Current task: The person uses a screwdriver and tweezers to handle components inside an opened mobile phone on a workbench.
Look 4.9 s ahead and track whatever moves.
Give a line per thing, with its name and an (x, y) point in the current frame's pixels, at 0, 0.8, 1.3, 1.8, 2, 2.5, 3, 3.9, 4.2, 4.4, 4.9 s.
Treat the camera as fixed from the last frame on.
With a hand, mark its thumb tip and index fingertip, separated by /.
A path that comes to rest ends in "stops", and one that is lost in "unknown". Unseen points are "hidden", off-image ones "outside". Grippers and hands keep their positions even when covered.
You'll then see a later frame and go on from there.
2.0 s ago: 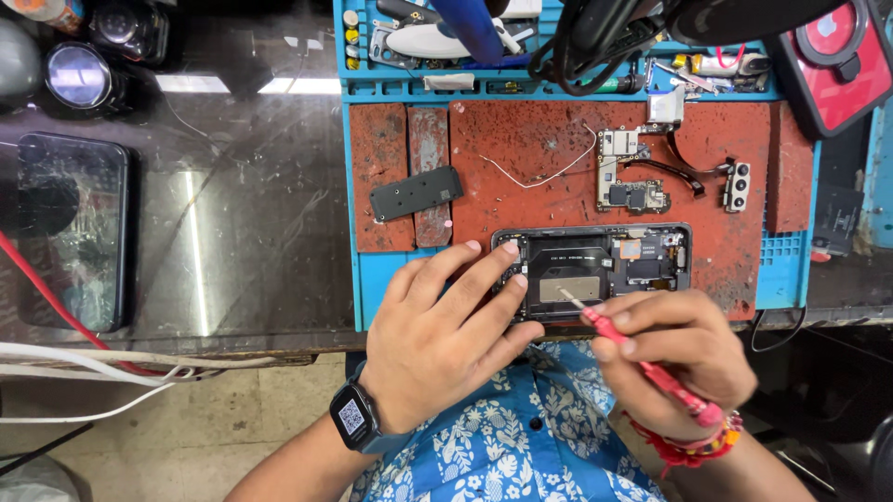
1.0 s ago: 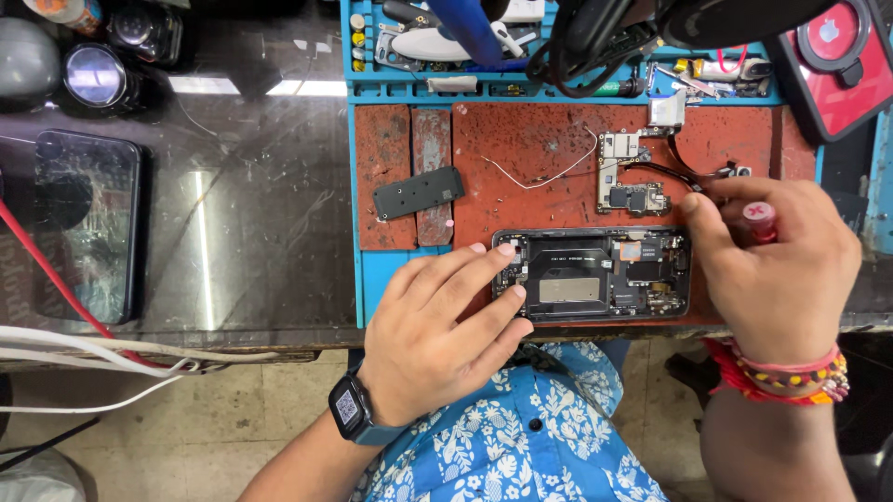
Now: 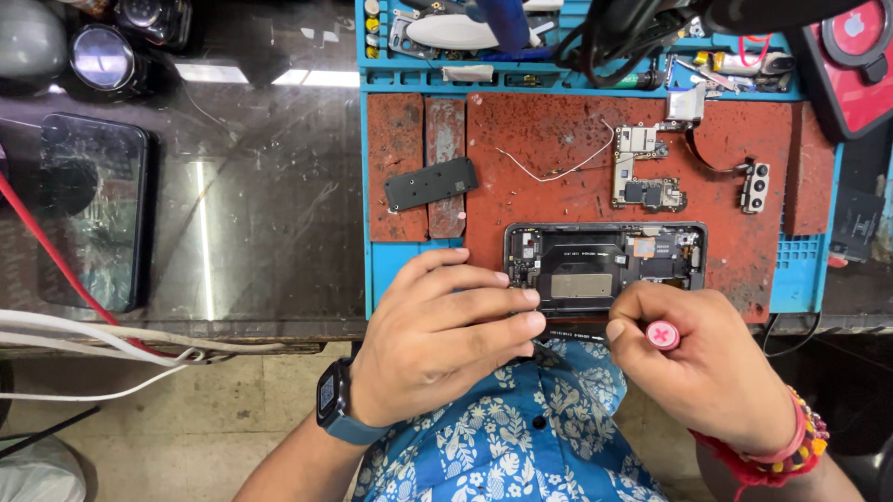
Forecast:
red precision screwdriver: (661, 335) (688, 407) (603, 382) (587, 344) (590, 340) (579, 336) (588, 341) (729, 263) (766, 227) (865, 207) (802, 206)
black flex ribbon cable: (572, 335) (573, 321) (548, 302) hidden hidden hidden hidden (581, 282) stops
left hand: (525, 354)/(540, 322) (525, 349)/(533, 326) (527, 342)/(532, 309) (520, 320)/(522, 295) (520, 318)/(521, 293) (518, 316)/(520, 286) (524, 317)/(527, 282) (529, 322)/(526, 286) (526, 316)/(528, 286) stops
right hand: (611, 328)/(617, 344) (607, 352)/(617, 329) (582, 352)/(557, 324) (590, 317)/(542, 282) (601, 312)/(541, 279) (592, 316)/(541, 283) (604, 321)/(545, 284) (681, 221)/(693, 194) (725, 195)/(739, 164) (796, 193)/(818, 169) (738, 189)/(770, 164)

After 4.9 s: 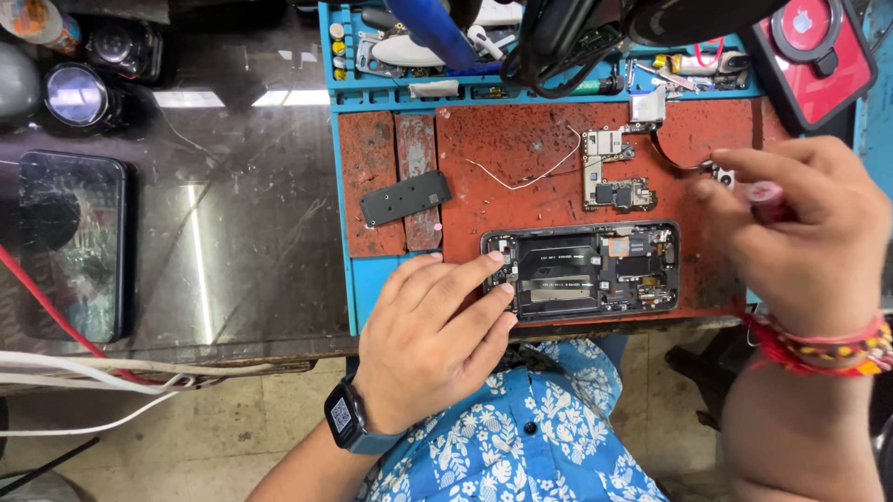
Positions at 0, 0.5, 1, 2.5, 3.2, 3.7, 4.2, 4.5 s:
red precision screwdriver: (766, 199) (705, 236) (589, 403) (563, 358) (557, 375) (578, 391) (552, 357) (556, 353)
black flex ribbon cable: (671, 163) (658, 176) (536, 330) hidden hidden hidden hidden hidden
left hand: (508, 318)/(504, 292) (507, 324)/(504, 297) (519, 360)/(504, 309) (503, 334)/(505, 307) (504, 341)/(503, 328) (501, 365)/(507, 345) (488, 331)/(502, 300) (489, 332)/(506, 304)
right hand: (705, 186)/(732, 161) (684, 204)/(682, 189) (584, 345)/(555, 331) (558, 336)/(531, 305) (541, 339)/(542, 321) (535, 367)/(531, 342) (557, 349)/(526, 309) (561, 347)/(525, 307)

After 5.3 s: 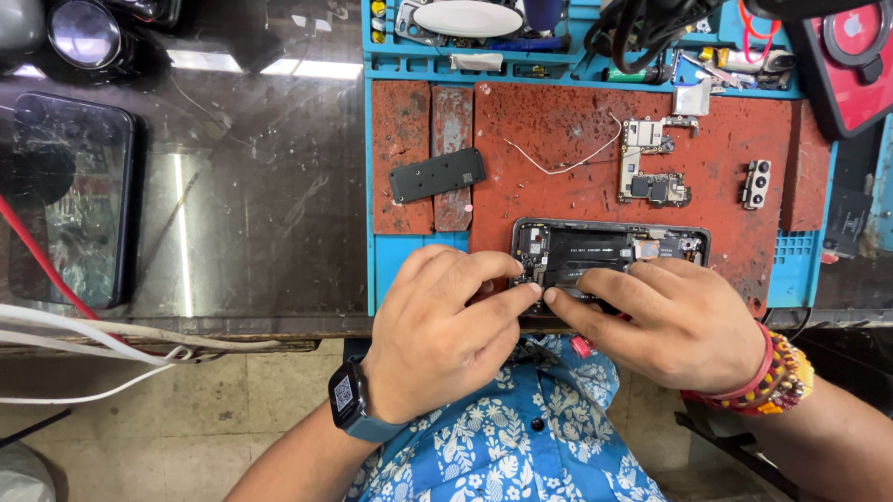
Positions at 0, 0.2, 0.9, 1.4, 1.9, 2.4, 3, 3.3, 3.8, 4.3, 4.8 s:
red precision screwdriver: (583, 344) (585, 341) (586, 338) (585, 335) (582, 342) (575, 345) (632, 355) (645, 348) (704, 355) (641, 355) (633, 347)
left hand: (512, 317)/(533, 289) (511, 318)/(534, 289) (520, 336)/(538, 302) (519, 335)/(535, 303) (519, 336)/(532, 304) (515, 334)/(529, 301) (524, 328)/(536, 297) (523, 328)/(535, 298) (520, 325)/(551, 288) (525, 329)/(564, 293) (526, 332)/(571, 287)
right hand: (599, 331)/(552, 296) (604, 321)/(556, 293) (601, 315)/(555, 291) (598, 308)/(552, 288) (600, 316)/(551, 292) (598, 322)/(548, 291) (617, 334)/(597, 291) (621, 322)/(613, 286) (677, 305)/(680, 284) (611, 333)/(609, 299) (606, 328)/(605, 297)

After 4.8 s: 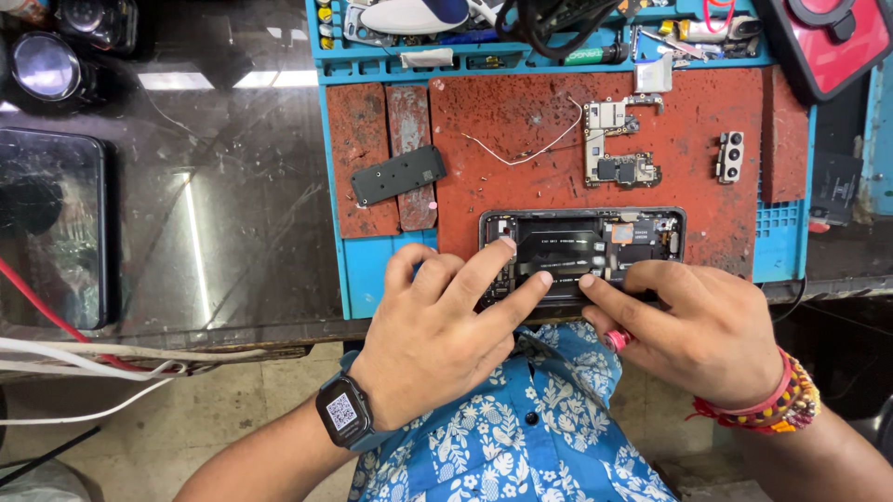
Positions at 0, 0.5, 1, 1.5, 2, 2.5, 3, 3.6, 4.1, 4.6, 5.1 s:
red precision screwdriver: (617, 339) (619, 340) (722, 206) (695, 187) (785, 165) (786, 167) (773, 150) (473, 158) (513, 137) (652, 84) (711, 60)
black plastic cover plate: (398, 176) (398, 176) (398, 176) (398, 176) (398, 176) (398, 176) (398, 176) (397, 176) (422, 173) (542, 168) (596, 127)
left hand: (505, 330)/(542, 283) (507, 322)/(540, 272) (506, 312)/(520, 278) (508, 312)/(517, 277) (501, 315)/(510, 277) (485, 318)/(501, 287) (486, 316)/(499, 290) (491, 319)/(501, 291) (495, 317)/(499, 292) (504, 322)/(512, 287) (475, 317)/(483, 300)
right hand: (591, 321)/(585, 289) (593, 323)/(594, 290) (675, 188)/(692, 145) (656, 196)/(665, 150) (731, 175)/(766, 128) (731, 173)/(765, 131) (726, 147)/(748, 119) (442, 182)/(446, 132) (472, 171)/(478, 152) (590, 133)/(570, 118) (659, 97)/(651, 92)

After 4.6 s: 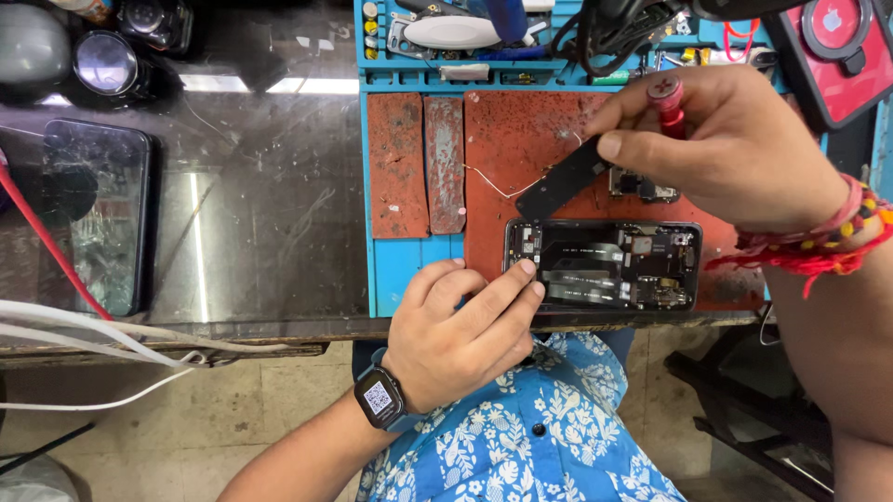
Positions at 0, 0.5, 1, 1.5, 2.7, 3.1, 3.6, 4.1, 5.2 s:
red precision screwdriver: (668, 106) (718, 89) (574, 281) (559, 272) (543, 242) (632, 216) (704, 164) (663, 119) (792, 133)
opened phone chassis: (603, 266) (600, 264) (592, 266) (591, 266) (584, 271) (590, 268) stops
black plastic cover plate: (564, 179) (611, 145) (600, 147) (600, 147) (600, 147) (600, 147) (600, 147) (598, 145) (694, 156)
left hand: (524, 323)/(534, 288) (497, 317)/(509, 298) (485, 310)/(497, 304) (495, 313)/(511, 296) (504, 316)/(524, 290) (507, 322)/(522, 289) (523, 350)/(522, 291) (544, 360)/(528, 291) (503, 324)/(508, 255)
right hand: (610, 148)/(591, 135) (671, 120)/(663, 115) (555, 303)/(529, 240) (556, 280)/(526, 246) (534, 267)/(543, 240) (587, 252)/(592, 208) (667, 175)/(653, 167) (601, 154)/(661, 108) (734, 138)/(736, 113)

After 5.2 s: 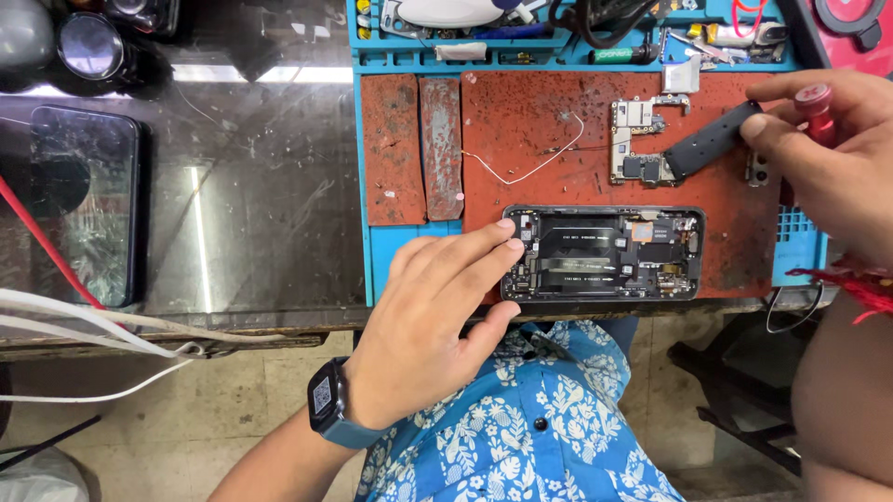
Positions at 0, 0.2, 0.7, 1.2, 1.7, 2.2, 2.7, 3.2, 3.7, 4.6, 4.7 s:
red precision screwdriver: (818, 114) (813, 112) (568, 282) (548, 270) (614, 260) (586, 256) (556, 249) (564, 242) (560, 255) (555, 235) (556, 237)
left hand: (509, 315)/(515, 244) (508, 312)/(512, 241) (510, 308)/(497, 217) (508, 308)/(501, 215) (510, 309)/(516, 219) (511, 306)/(506, 214) (508, 308)/(496, 207) (509, 308)/(498, 200) (508, 308)/(496, 197) (511, 307)/(510, 206) (511, 307)/(510, 206)
right hand: (755, 120)/(758, 93) (734, 121)/(749, 89) (541, 306)/(536, 234) (536, 299)/(538, 243) (575, 277)/(586, 232) (567, 287)/(541, 228) (562, 249)/(532, 231) (568, 247)/(533, 226) (541, 296)/(534, 224) (551, 245)/(542, 225) (552, 248)/(540, 228)

